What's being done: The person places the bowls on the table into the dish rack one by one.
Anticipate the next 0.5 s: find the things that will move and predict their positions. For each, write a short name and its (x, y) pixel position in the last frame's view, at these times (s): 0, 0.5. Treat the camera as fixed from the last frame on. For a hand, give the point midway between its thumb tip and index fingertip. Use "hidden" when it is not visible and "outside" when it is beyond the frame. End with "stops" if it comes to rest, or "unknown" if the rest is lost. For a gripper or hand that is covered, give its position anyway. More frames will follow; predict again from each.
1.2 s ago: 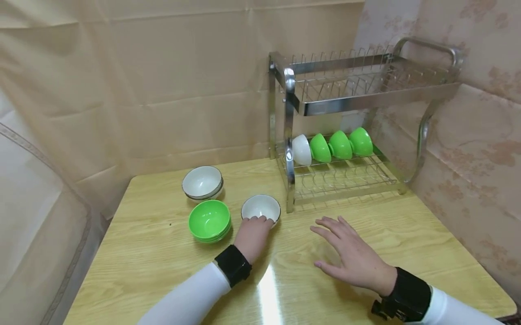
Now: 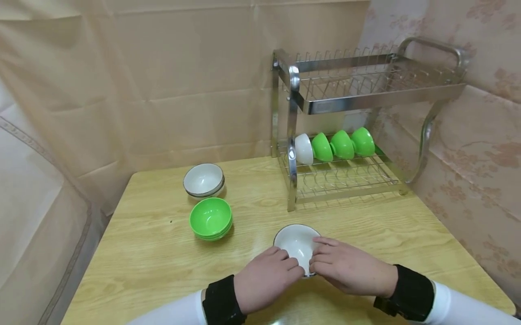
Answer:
small white floral ceramic bowl: (297, 248) (324, 205)
left hand: (296, 275) (310, 260)
right hand: (314, 273) (332, 218)

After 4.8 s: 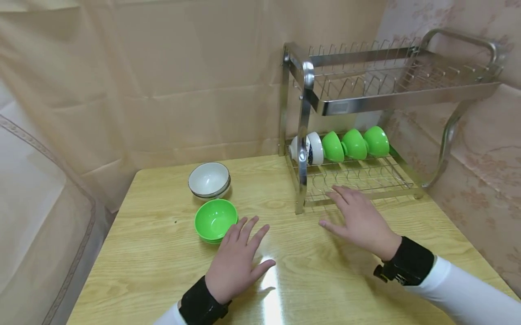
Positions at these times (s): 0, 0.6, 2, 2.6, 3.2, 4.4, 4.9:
green plastic bowl: (216, 219) (216, 219) (216, 220) (241, 220) (283, 242) (382, 169) (392, 165)
left hand: (273, 244) (247, 236) (221, 241) (241, 247) (278, 269) (324, 271) (329, 276)
right hand: (325, 207) (320, 224) (322, 228) (308, 238) (297, 266) (394, 172) (404, 169)

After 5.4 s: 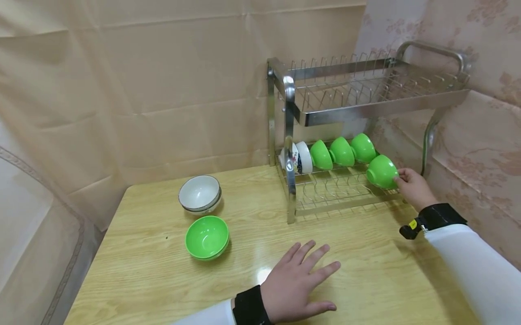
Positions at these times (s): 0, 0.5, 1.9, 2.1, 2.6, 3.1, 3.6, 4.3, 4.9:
green plastic bowl: (207, 237) (207, 237) (207, 237) (207, 237) (207, 234) (209, 236) (208, 235) (213, 230) (281, 255)
right hand: (395, 175) (396, 175) (321, 236) stops

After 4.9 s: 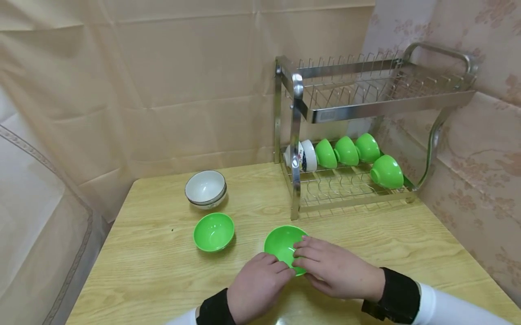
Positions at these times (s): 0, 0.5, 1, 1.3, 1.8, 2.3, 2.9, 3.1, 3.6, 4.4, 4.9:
green plastic bowl: (287, 248) (293, 246) (313, 216) (349, 183) (361, 174) (363, 174) stops
left hand: (288, 277) (294, 275) (309, 259) (315, 266) (311, 271) (306, 269) (295, 263) (281, 254) (243, 245) (227, 253) (225, 254)
right hand: (300, 269) (307, 272) (323, 231) (358, 193) (371, 177) (372, 176) (378, 177) (384, 177) (328, 220) (317, 237) (318, 239)

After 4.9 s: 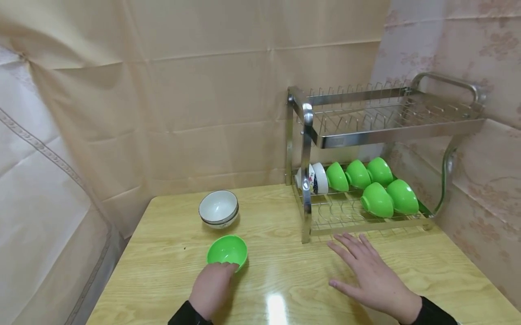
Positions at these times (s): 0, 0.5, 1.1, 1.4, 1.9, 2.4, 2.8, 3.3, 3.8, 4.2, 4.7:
green plastic bowl: (227, 253) (266, 262) (291, 271) (295, 270) (303, 258) (324, 235) (341, 222) (355, 206) (353, 205) stops
left hand: (235, 273) (267, 288) (292, 299) (296, 298) (305, 283) (309, 288) (306, 287) (302, 286) stops
right hand: (329, 261) (312, 279) (305, 297) (309, 296) (315, 274) (340, 242) (357, 231) (369, 214) (365, 210) stops

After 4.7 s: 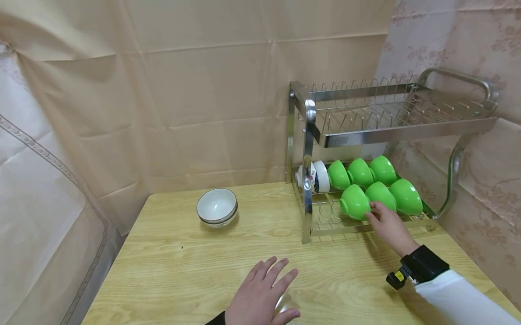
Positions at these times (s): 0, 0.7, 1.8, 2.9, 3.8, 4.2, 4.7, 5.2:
white dark-rimmed ceramic bowl: (217, 205) (217, 205) (217, 205) (217, 206) (216, 205) (227, 207) (287, 258) (302, 269)
right hand: (368, 207) (368, 208) (326, 257) (327, 268) (329, 270) (330, 270) (310, 280) (316, 296)

